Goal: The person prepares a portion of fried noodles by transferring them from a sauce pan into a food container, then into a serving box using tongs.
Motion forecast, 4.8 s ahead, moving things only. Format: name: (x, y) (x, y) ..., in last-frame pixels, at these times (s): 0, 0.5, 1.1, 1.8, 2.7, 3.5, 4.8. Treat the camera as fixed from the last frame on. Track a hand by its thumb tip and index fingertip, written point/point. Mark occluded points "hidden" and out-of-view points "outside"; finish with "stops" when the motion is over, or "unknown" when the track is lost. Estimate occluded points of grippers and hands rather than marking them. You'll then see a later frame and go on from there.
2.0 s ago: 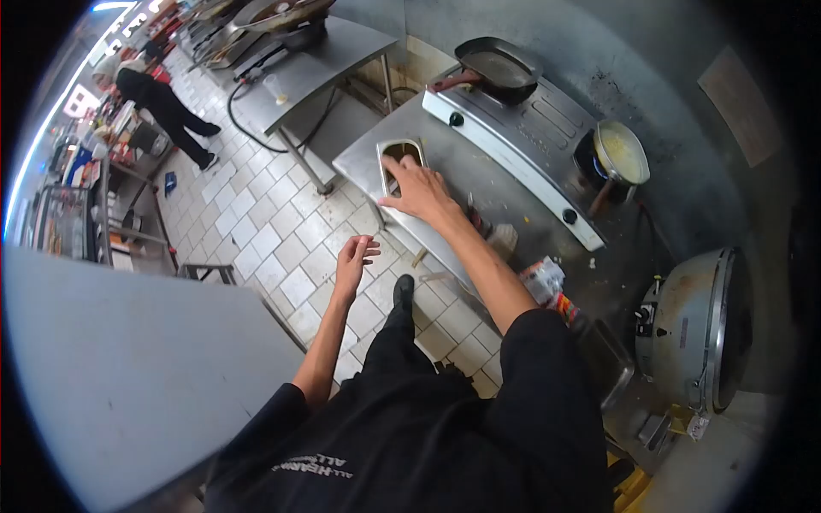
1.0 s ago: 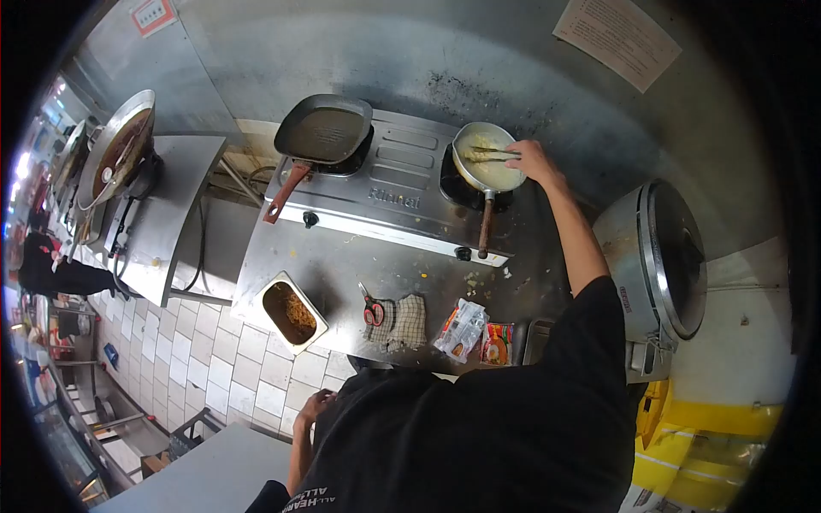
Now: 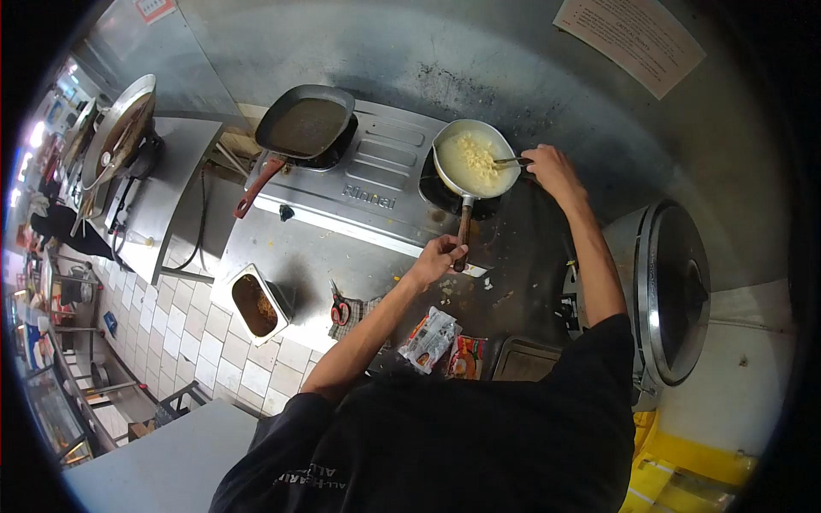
metal saucepan with wooden handle: (475, 159) (476, 159) (475, 160) (475, 160) (474, 164) (262, 276) (183, 311)
metal tongs: (511, 163) (495, 157) (503, 164) (510, 149) (515, 146) (280, 234) (210, 303)
left hand: (466, 245)/(463, 247) (466, 246)/(464, 252) (449, 252)/(455, 265) (438, 271)/(431, 263) (473, 221)/(462, 237) (282, 339)/(277, 358) (214, 360)/(217, 377)
right hand: (533, 161)/(529, 151) (513, 161)/(508, 152) (521, 171)/(516, 161) (523, 161)/(525, 154) (538, 157)/(538, 142) (305, 221)/(301, 202) (208, 291)/(220, 277)

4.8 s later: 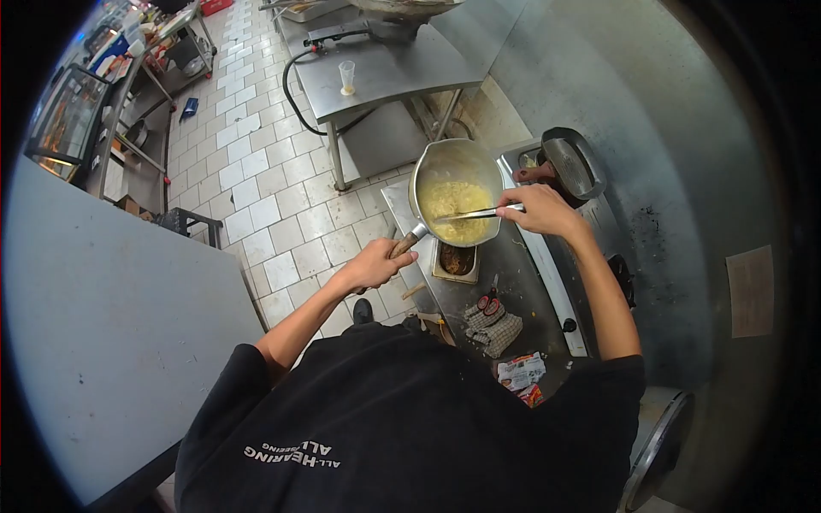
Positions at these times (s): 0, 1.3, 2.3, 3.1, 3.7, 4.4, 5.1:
metal saucepan with wooden handle: (457, 194) (442, 179) (433, 180) (429, 186) (428, 186) (436, 190) (429, 181)
metal tongs: (477, 214) (517, 149) (517, 162) (490, 243) (497, 217) (471, 214) (484, 203)
left hand: (418, 254)/(394, 268) (409, 244)/(384, 256) (401, 245)/(377, 256) (398, 248)/(376, 260) (399, 249)/(377, 260) (404, 251)/(382, 264) (398, 243)/(377, 256)
right hand: (502, 210)/(508, 208) (562, 174)/(564, 166) (560, 188)/(563, 180) (515, 248)/(520, 245) (526, 216)/(528, 211) (485, 217)/(495, 207) (519, 214)/(526, 208)

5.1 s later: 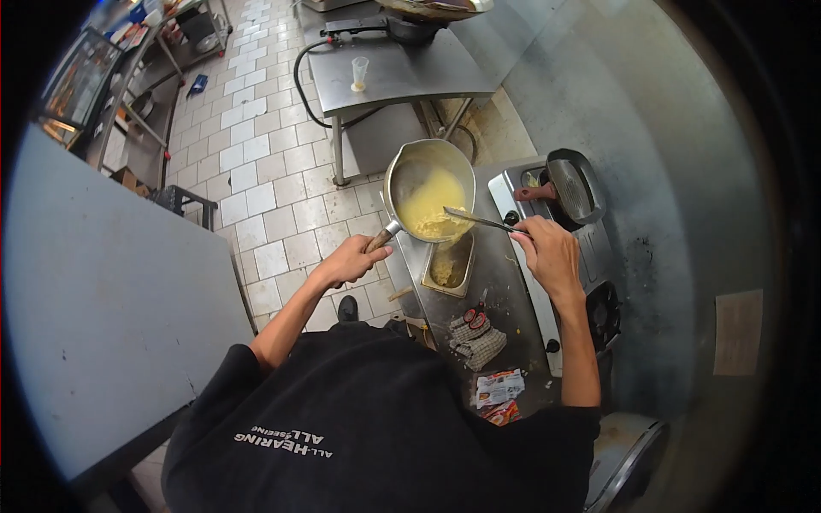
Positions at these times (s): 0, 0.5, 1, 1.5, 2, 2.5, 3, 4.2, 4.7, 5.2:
metal saucepan with wooden handle: (430, 191) (432, 193) (430, 193) (434, 194) (437, 198) (433, 198) (441, 199) (440, 198) (437, 188) (447, 195)
metal tongs: (484, 221) (489, 220) (499, 224) (482, 258) (498, 226) (491, 243) (466, 216) (483, 242) (502, 246) (473, 212)
right hand: (517, 236)/(525, 231) (525, 236)/(531, 231) (536, 240)/(541, 236) (503, 269)/(514, 260) (525, 228)/(542, 216) (521, 242)/(531, 232) (487, 214)/(510, 214) (510, 249)/(519, 243) (529, 258)/(542, 247) (493, 213)/(513, 211)

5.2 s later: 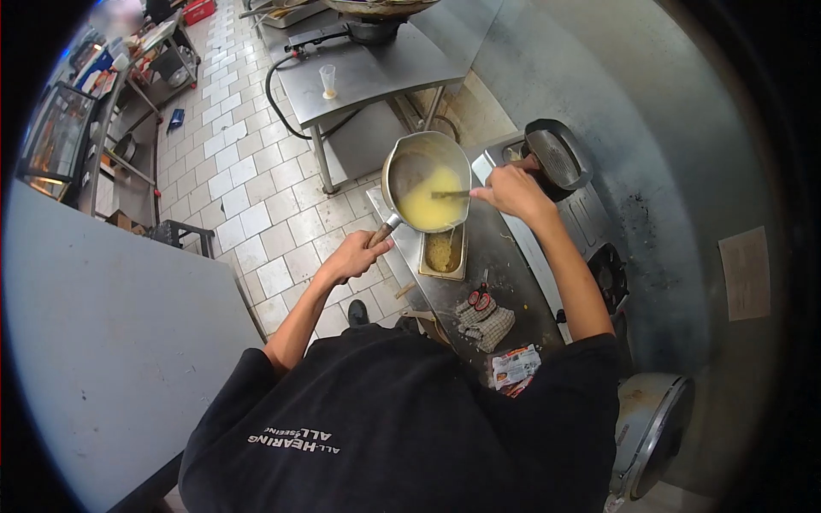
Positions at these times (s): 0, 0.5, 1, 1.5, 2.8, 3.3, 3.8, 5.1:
metal saucepan with wooden handle: (427, 182) (430, 187) (424, 178) (434, 183) (445, 177) (561, 234) (634, 277) (620, 273)
metal tongs: (455, 194) (469, 221) (480, 239) (474, 199) (494, 250) (500, 338) (535, 411) (491, 230)
left hand: (394, 243)/(373, 258) (396, 245)/(375, 261) (393, 238)/(372, 254) (399, 241)/(378, 256) (406, 237)/(383, 249) (507, 265)/(487, 265) (599, 291)/(588, 289) (436, 279)/(429, 272)
right hand: (475, 192)/(495, 186) (492, 222)/(500, 214) (509, 245)/(517, 230) (486, 199)/(500, 194) (520, 272)/(527, 256) (498, 362)/(509, 356) (523, 417)/(533, 417) (509, 244)/(512, 234)

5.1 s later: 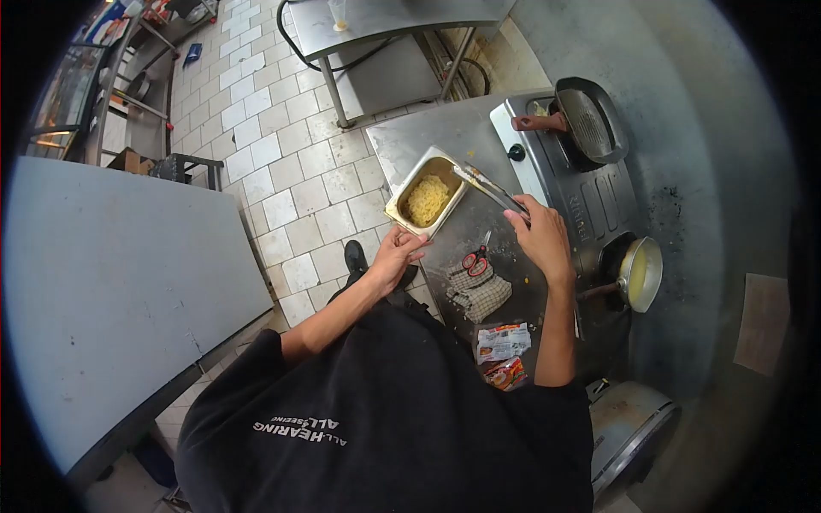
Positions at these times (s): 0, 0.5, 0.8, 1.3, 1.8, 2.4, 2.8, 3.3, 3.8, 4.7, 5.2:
metal tongs: (493, 191) (476, 178) (480, 177) (446, 184) (416, 193) (448, 188) (439, 209) (449, 214) (458, 218) (453, 227) (451, 226)
small rectangular steel food container: (427, 195) (421, 188) (418, 184) (418, 180) (412, 177) (429, 192) (432, 202) (438, 204) (446, 214) stops
left hand: (424, 237)/(419, 226) (385, 196)/(385, 191) (373, 188)/(383, 185) (426, 221)/(424, 221) (408, 213)/(410, 208) (414, 214)/(416, 211) (416, 220)/(420, 220) (416, 221)/(411, 223) (420, 231)/(419, 229) (420, 232)/(420, 233) (424, 234)/(427, 231)
right hand: (511, 212)/(517, 200) (493, 189)/(506, 188) (503, 196)/(515, 185) (461, 195)/(472, 191) (430, 194)/(433, 192) (456, 187)/(465, 188) (451, 212)/(456, 212) (467, 220)/(466, 225) (473, 222)/(475, 228) (466, 232)/(466, 237) (453, 230)/(459, 234)

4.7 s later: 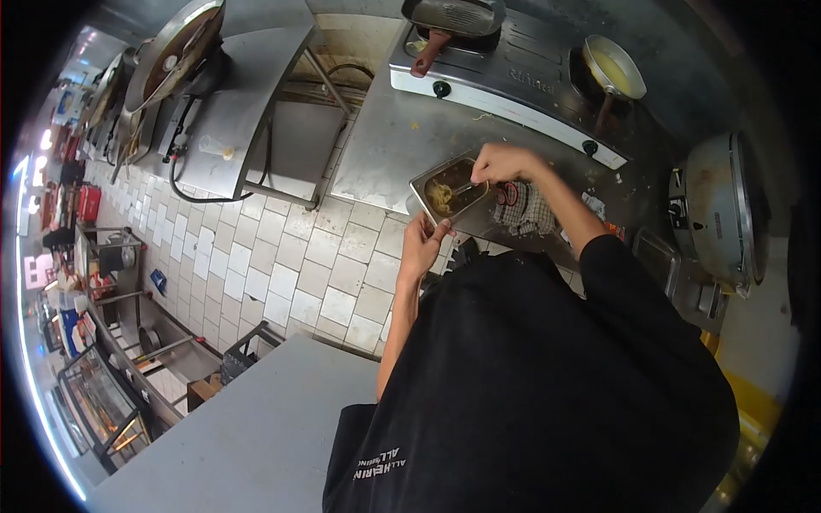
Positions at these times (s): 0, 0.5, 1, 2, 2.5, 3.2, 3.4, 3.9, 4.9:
metal tongs: (463, 189) (461, 190) (458, 191) (462, 182) (473, 179) (488, 175) (489, 195) (490, 189) (342, 229)
small rectangular steel food container: (452, 190) (448, 186) (450, 186) (459, 194) (451, 202) (482, 189) (477, 188) (478, 195) (306, 263)
left hand: (447, 218)/(447, 219) (450, 216)/(450, 211) (449, 217)/(450, 210) (452, 223)/(452, 216) (448, 227)/(448, 223) (470, 219)/(469, 217) (470, 215)/(469, 212) (468, 233)/(468, 229) (317, 293)/(318, 282)
right hand: (475, 182)/(479, 185) (466, 190)/(472, 188) (472, 186)/(475, 187) (474, 183)/(483, 185) (468, 183)/(469, 183) (505, 174)/(508, 177) (504, 188)/(507, 193) (506, 185)/(514, 189) (334, 220)/(339, 210)

